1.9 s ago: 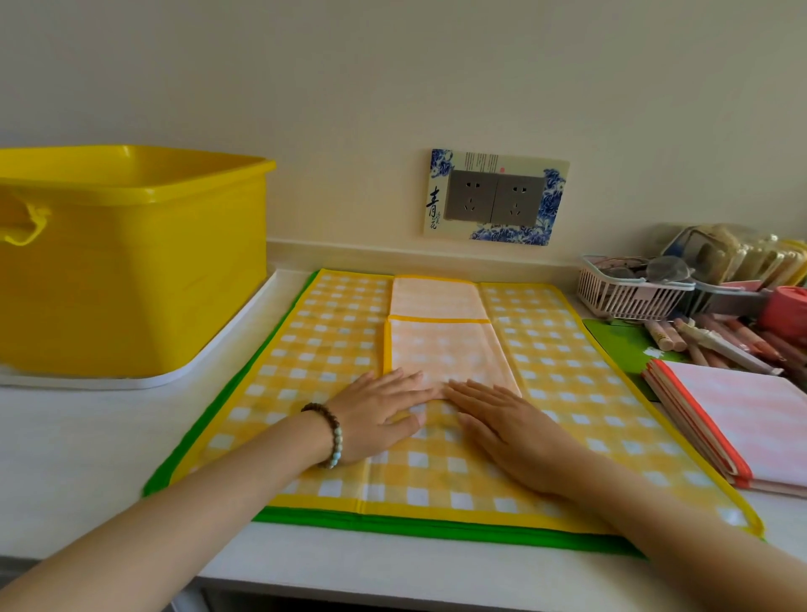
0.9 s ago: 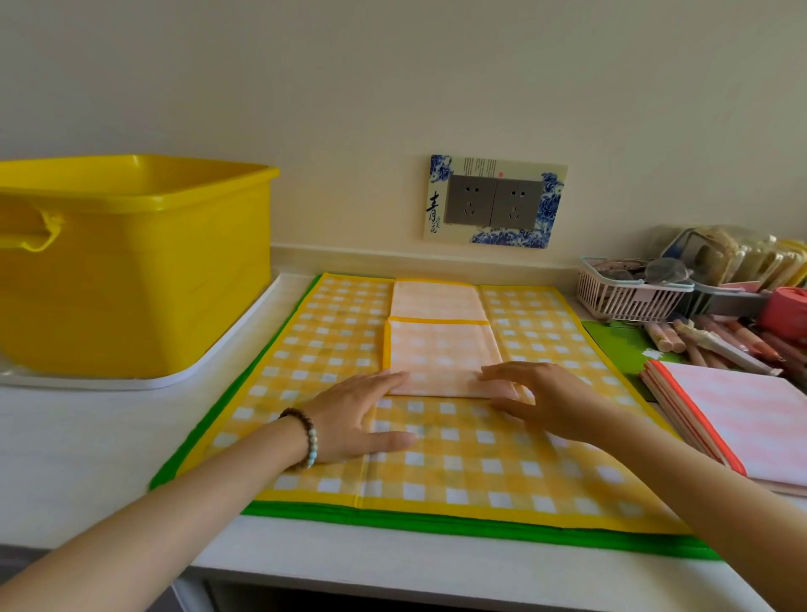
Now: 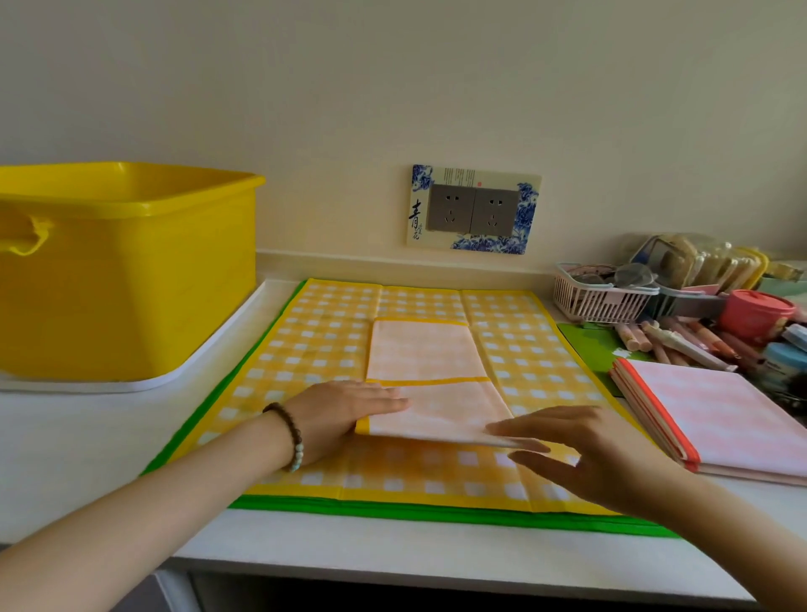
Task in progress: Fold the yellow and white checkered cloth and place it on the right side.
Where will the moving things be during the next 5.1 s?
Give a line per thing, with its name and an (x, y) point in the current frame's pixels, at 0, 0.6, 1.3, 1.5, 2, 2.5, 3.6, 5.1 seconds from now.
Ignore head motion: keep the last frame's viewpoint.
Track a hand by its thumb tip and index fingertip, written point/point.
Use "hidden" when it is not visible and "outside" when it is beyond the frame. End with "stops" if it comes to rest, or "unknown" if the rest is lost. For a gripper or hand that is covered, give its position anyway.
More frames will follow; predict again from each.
yellow and white checkered cloth: (429, 381) (431, 401) (434, 325) (426, 347) (426, 349) (429, 347) (418, 359) (427, 346)
left hand: (336, 404)/(413, 382) (346, 414)/(409, 384) (388, 366)/(370, 348) (387, 368)/(366, 342) (391, 355)/(392, 335) (388, 357)/(388, 335) (399, 335)/(397, 319) (387, 346)/(368, 329)
right hand: (510, 457)/(482, 423) (485, 443)/(449, 399) (472, 362)/(480, 367) (466, 363)/(487, 355) (465, 351)/(473, 333) (406, 350)/(408, 330) (409, 332)/(407, 318) (452, 340)/(469, 345)

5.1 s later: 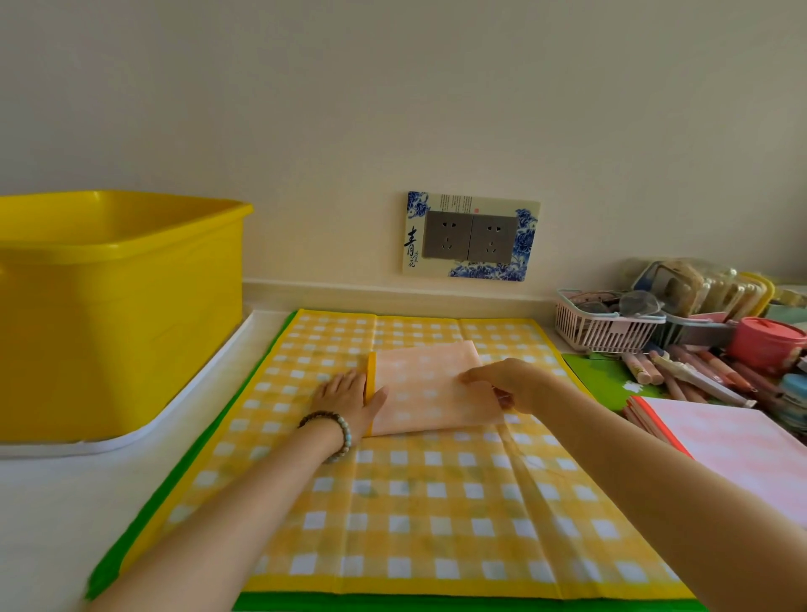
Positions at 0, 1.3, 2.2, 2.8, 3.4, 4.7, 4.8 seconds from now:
yellow and white checkered cloth: (429, 387) (745, 429) (739, 456) (730, 440) stops
yellow and white checkered cloth: (419, 461) (419, 461) (419, 461) (419, 461) (427, 418) (432, 387) (433, 386)
left hand: (385, 387)/(363, 367) (691, 421)/(681, 427) (681, 429)/(654, 427) (517, 460)/(478, 407) outside/(412, 497) (386, 331)/(381, 325) (390, 335)/(387, 318)
right hand: (455, 379)/(472, 382) (802, 427)/(796, 414) (782, 425)/(796, 409) (546, 456)/(544, 396) (464, 598)/(440, 510) (483, 345)/(483, 343) (475, 344)/(477, 345)

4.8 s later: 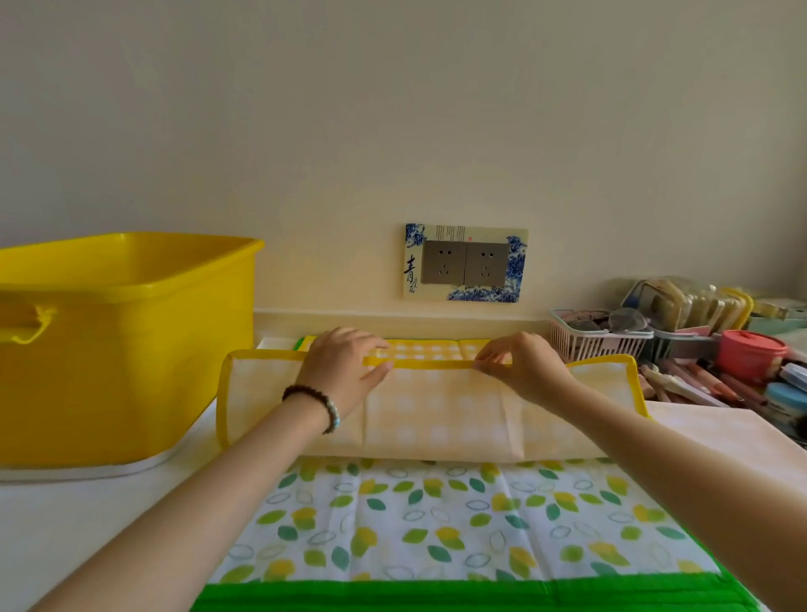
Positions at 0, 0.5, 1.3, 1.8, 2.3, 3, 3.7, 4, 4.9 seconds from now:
yellow and white checkered cloth: (435, 404) (424, 403) (425, 394) (425, 398) (420, 396) (422, 397) (425, 397) (422, 396) (434, 435)
left hand: (393, 357)/(390, 341) (402, 413)/(398, 394) (398, 422)/(395, 397) (412, 428)/(394, 397) (420, 439)/(394, 397) (373, 441)/(357, 402) (386, 447)/(393, 423) (387, 436)/(373, 440) (377, 409)/(361, 426)
right hand: (471, 363)/(474, 363) (457, 382)/(459, 384) (409, 411)/(404, 394) (504, 413)/(507, 390) (450, 420)/(447, 395) (425, 434)/(426, 405) (426, 434)/(426, 405) (427, 431)/(426, 409) (505, 423)/(506, 436)

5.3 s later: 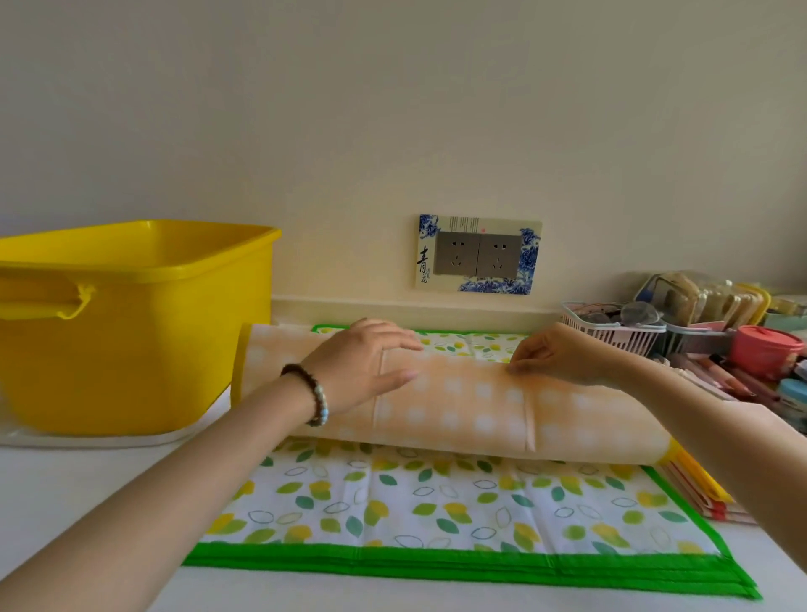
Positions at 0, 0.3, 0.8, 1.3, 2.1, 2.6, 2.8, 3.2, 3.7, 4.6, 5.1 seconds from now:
yellow and white checkered cloth: (448, 404) (449, 403) (436, 407) (427, 405) (433, 404) (428, 402) (426, 403) (429, 404) (431, 403) (428, 417) (424, 417)
left hand: (420, 369)/(427, 340) (430, 407)/(431, 374) (419, 417)/(414, 391) (414, 420)/(408, 389) (424, 427)/(405, 385) (425, 425)/(404, 386) (424, 426)/(404, 386) (371, 426)/(364, 389) (394, 382)/(379, 363) (427, 373)/(421, 376) (383, 371)/(370, 372)
right hand: (506, 369)/(507, 373) (489, 369)/(489, 370) (482, 372)/(477, 373) (429, 382)/(429, 369) (531, 408)/(537, 387) (443, 413)/(447, 389) (430, 424)/(438, 394) (430, 426)/(438, 395) (429, 422)/(437, 394) (473, 391)/(482, 377) (461, 401)/(486, 397)

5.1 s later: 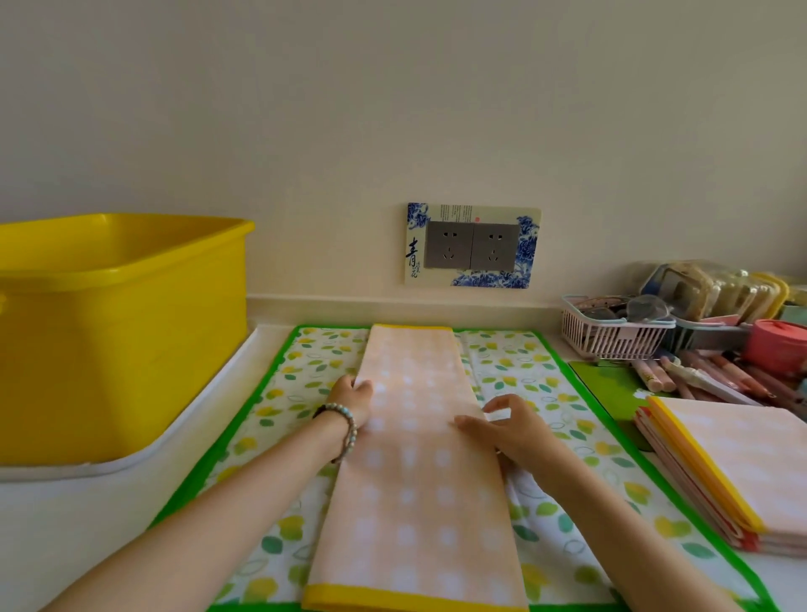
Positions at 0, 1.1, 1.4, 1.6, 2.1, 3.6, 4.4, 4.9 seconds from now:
yellow and white checkered cloth: (414, 429) (421, 446) (418, 445) (419, 442) (426, 383) (418, 395) (414, 387) (415, 442)
left hand: (367, 378)/(354, 378) (350, 597)/(373, 456) outside/(372, 460) (355, 493)/(370, 454) (375, 436)/(364, 409) (382, 469)/(397, 443) (400, 450)/(391, 412) (331, 460)/(406, 431)
right hand: (454, 413)/(482, 407) (514, 489)/(479, 465) (494, 483)/(465, 472) (491, 473)/(464, 458) (472, 415)/(480, 409) (498, 481)/(472, 441) (465, 429)/(445, 416) (499, 514)/(472, 500)

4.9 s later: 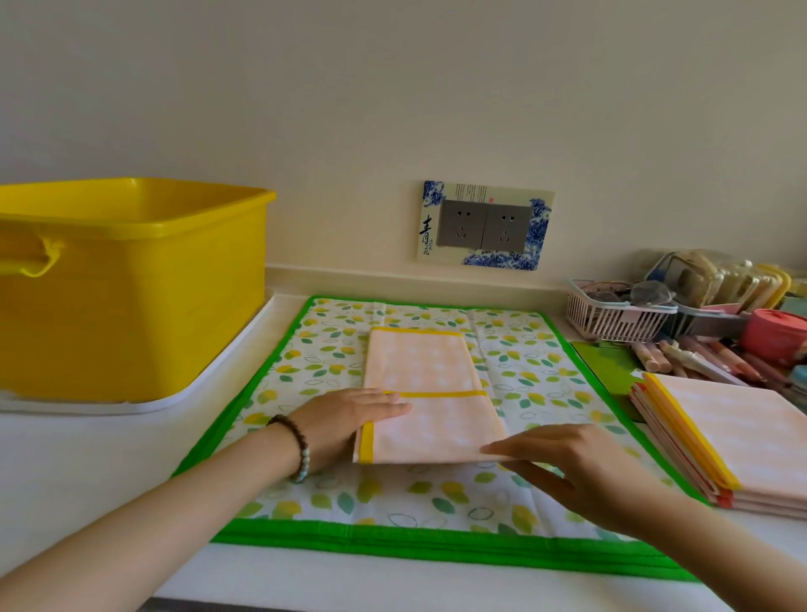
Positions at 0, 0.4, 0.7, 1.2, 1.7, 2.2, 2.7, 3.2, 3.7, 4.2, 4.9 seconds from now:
yellow and white checkered cloth: (425, 397) (438, 427) (439, 424) (438, 362) (434, 382) (427, 385) (431, 389) (426, 384) (430, 384) (436, 383) (444, 372)
left hand: (347, 412)/(416, 390) (345, 453)/(433, 431) (371, 434)/(415, 416) (394, 397)/(382, 389) (402, 358)/(401, 340) (398, 366)/(399, 345) (398, 368)/(398, 344) (389, 390)/(385, 362) (389, 392)/(384, 362) (395, 381)/(375, 356) (405, 376)/(381, 357)
right hand: (500, 457)/(476, 448) (543, 464)/(468, 422) (504, 456)/(468, 427) (481, 389)/(484, 389) (473, 394)/(494, 379) (417, 359)/(413, 338) (452, 368)/(457, 348) (422, 372)/(426, 348) (449, 395)/(468, 365) (475, 380)/(499, 374) (483, 369)/(494, 345)

